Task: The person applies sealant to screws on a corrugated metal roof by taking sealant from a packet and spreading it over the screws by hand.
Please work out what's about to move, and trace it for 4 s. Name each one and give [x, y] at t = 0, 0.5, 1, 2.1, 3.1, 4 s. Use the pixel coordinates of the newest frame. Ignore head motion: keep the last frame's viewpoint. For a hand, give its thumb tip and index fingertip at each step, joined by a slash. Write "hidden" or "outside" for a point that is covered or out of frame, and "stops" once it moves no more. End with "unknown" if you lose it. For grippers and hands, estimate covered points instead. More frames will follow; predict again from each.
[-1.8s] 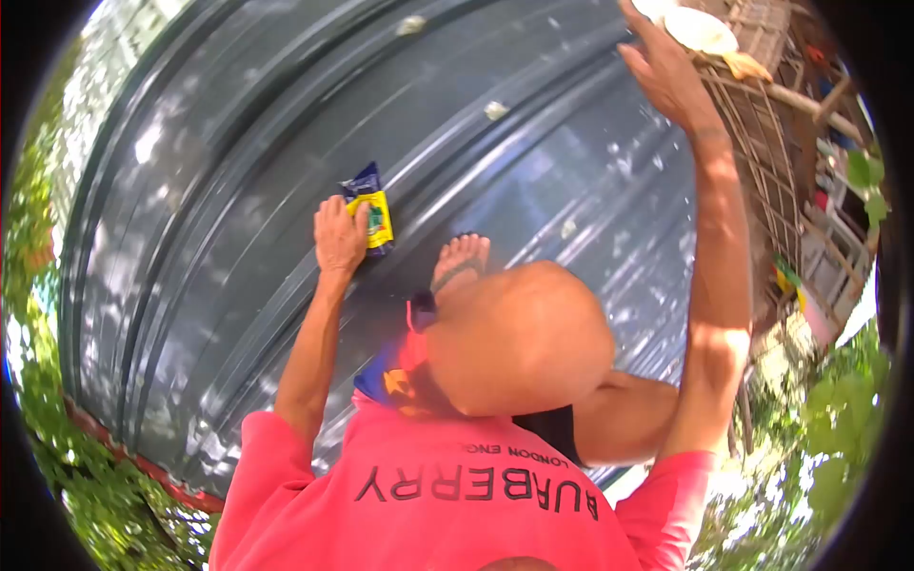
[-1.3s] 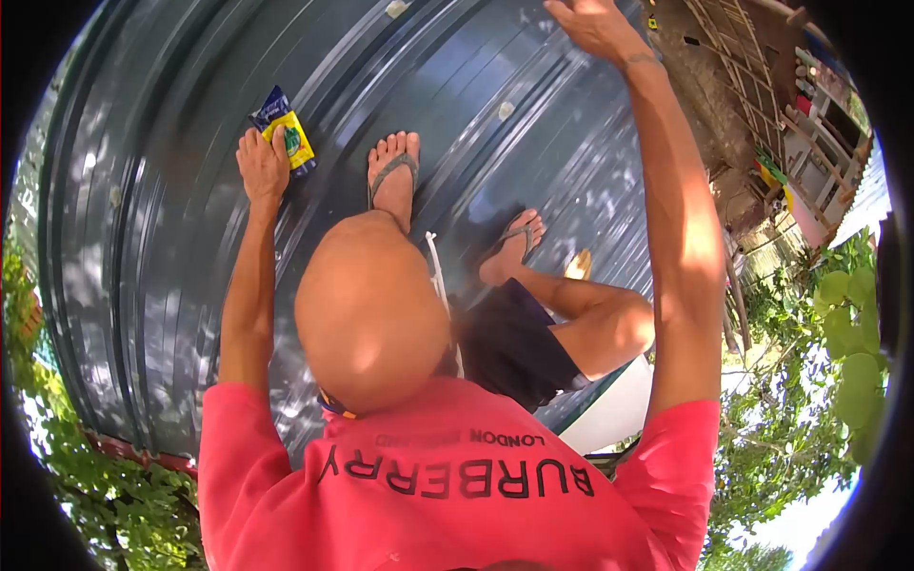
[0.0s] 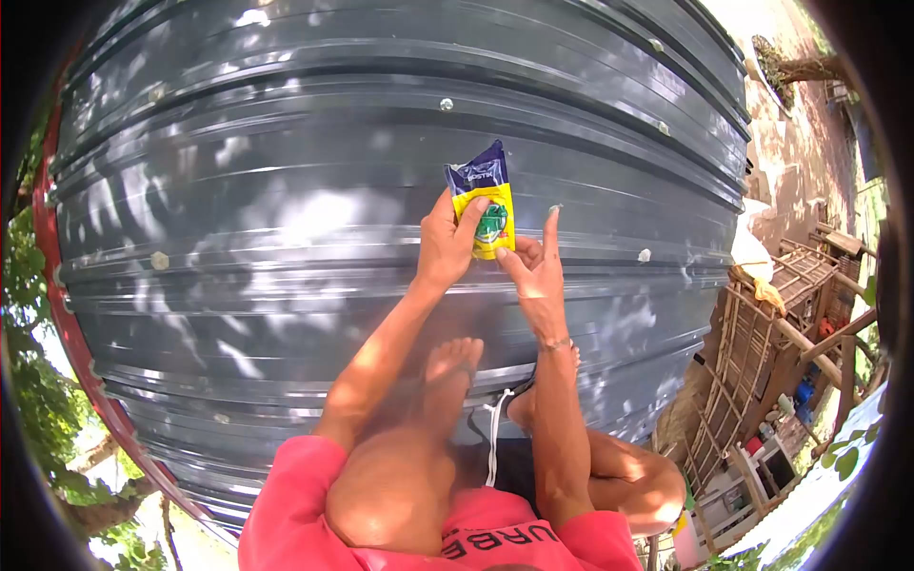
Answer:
blue and yellow sealant packet: [484, 203] [456, 222] [432, 238] [412, 263] [406, 256] [389, 227]
left hand: [481, 198]/[480, 196] [465, 252]/[468, 242] [427, 254]/[437, 252] [402, 248]/[414, 248] [403, 243]/[404, 237] [388, 245]/[375, 218]
right hand: [501, 251]/[554, 215] [469, 271]/[531, 245] [479, 300]/[533, 251] [471, 238]/[453, 221] [451, 239]/[430, 231] [467, 109]/[447, 92]

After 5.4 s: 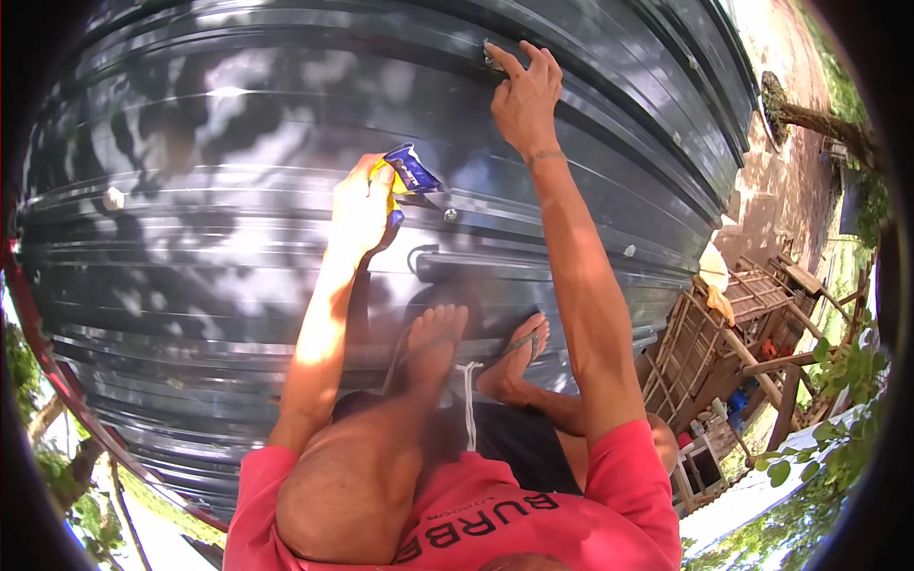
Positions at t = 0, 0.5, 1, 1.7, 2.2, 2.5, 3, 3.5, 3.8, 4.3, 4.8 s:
blue and yellow sealant packet: [404, 177] [405, 180] [404, 180] [406, 181] [406, 181] [406, 181] [404, 180] [399, 177] [357, 167] [377, 160] [385, 160]
left hand: [386, 166]/[388, 158] [385, 199]/[390, 165] [392, 174]/[392, 167] [391, 169]/[393, 162] [392, 170]/[395, 165] [391, 170]/[392, 163] [390, 168]/[392, 163] [387, 164]/[388, 163] [355, 161]/[359, 159] [372, 153]/[355, 154] [380, 155]/[361, 154]
right hand: [505, 85]/[489, 49] [499, 97]/[487, 56] [510, 94]/[494, 51] [504, 114]/[491, 67] [512, 117]/[496, 71] [513, 117]/[499, 69] [506, 118]/[505, 69] [543, 179]/[570, 135] [644, 279]/[672, 295] [546, 219]/[578, 212] [661, 229]/[699, 237]

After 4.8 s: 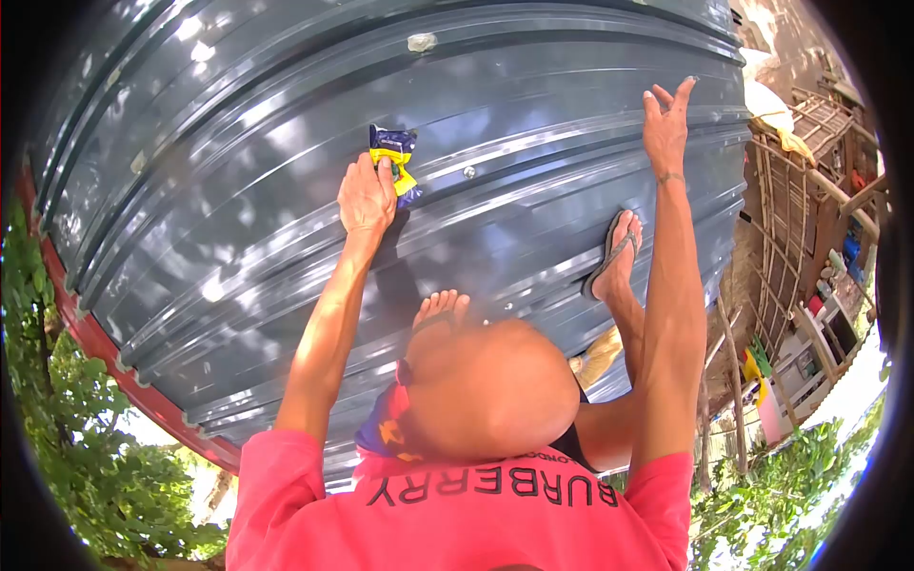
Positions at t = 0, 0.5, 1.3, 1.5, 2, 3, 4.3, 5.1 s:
blue and yellow sealant packet: [393, 161] [408, 209] [418, 255] [416, 261] [418, 264] [385, 229] [366, 212] [367, 210]
left hand: [386, 161]/[374, 167] [396, 206]/[395, 192] [418, 263]/[421, 254] [424, 265]/[428, 258] [423, 267]/[422, 256] [385, 236]/[382, 230] [361, 204]/[366, 196] [360, 202]/[362, 202]
right hand: [648, 93]/[693, 82] [398, 216]/[472, 147] [438, 252]/[490, 191] [433, 258]/[463, 202] [442, 248]/[423, 239] [497, 194]/[488, 172] [490, 196]/[481, 165] [489, 199]/[474, 165]

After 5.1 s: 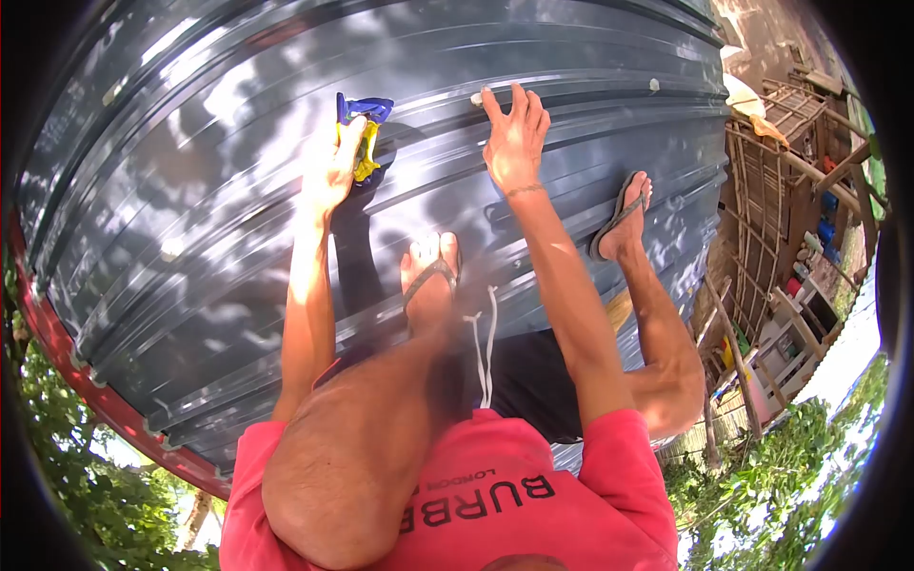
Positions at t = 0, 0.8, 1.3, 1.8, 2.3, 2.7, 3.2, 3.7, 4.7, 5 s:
right hand: [500, 130]/[486, 90] [490, 138]/[486, 95] [499, 148]/[484, 110] [501, 127]/[488, 92] [466, 155]/[478, 108] [484, 144]/[482, 103] [490, 143]/[488, 104] [490, 150]/[482, 111] [499, 152]/[488, 110] [505, 144]/[493, 102]

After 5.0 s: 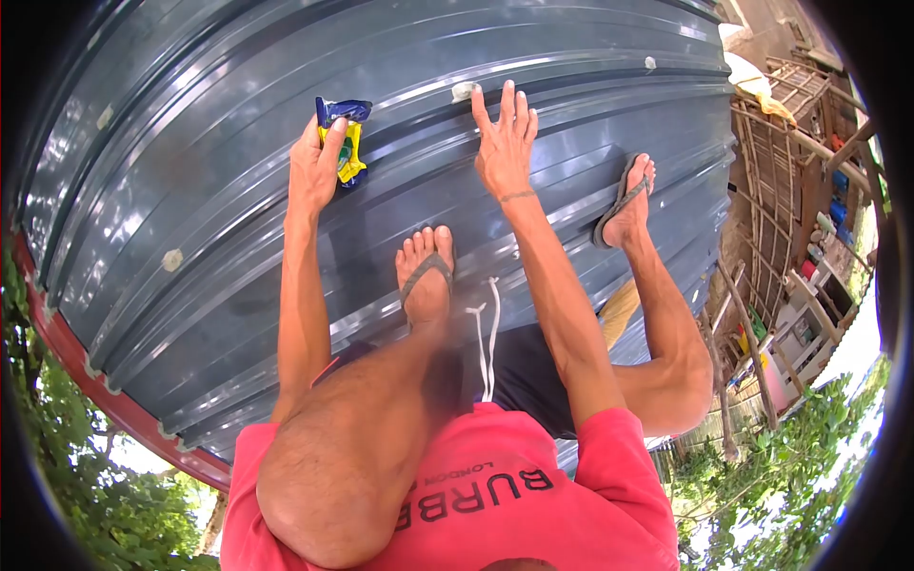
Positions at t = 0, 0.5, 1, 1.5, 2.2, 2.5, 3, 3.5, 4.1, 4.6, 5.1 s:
blue and yellow sealant packet: [346, 138] [356, 135] [571, 193] [579, 207] [590, 218] [576, 204] [521, 166] [569, 141] stops
left hand: [341, 120]/[347, 117] [350, 115]/[365, 114] [572, 192]/[562, 183] [572, 202]/[564, 188] [579, 216]/[566, 201] [567, 204]/[552, 188] [530, 169]/[518, 164] [583, 131]/[573, 119] [582, 129]/[570, 120] [580, 130]/[565, 119] [581, 129]/[563, 122]
right hand: [493, 133]/[476, 92] [592, 146]/[618, 116] [592, 219]/[639, 190] [638, 212]/[604, 181] [636, 222]/[612, 200] [647, 241]/[628, 215] [747, 335]/[755, 326] [660, 250]/[672, 242] [655, 217]/[662, 205] [644, 217]/[656, 208] [660, 221]/[667, 211]

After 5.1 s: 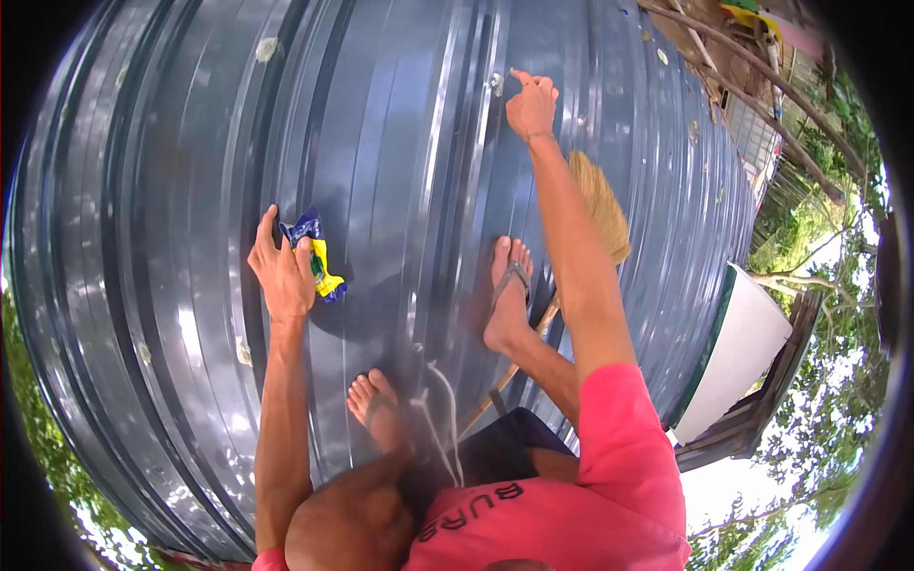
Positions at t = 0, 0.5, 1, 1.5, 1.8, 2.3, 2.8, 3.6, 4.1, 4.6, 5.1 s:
right hand: [516, 97]/[510, 75] [505, 104]/[494, 77] [514, 107]/[502, 78] [496, 128]/[495, 93] [497, 114]/[503, 80] [508, 115]/[497, 88] [510, 115]/[500, 90] [493, 123]/[495, 88] [505, 119]/[495, 87] [509, 113]/[500, 82] [506, 116]/[503, 82]

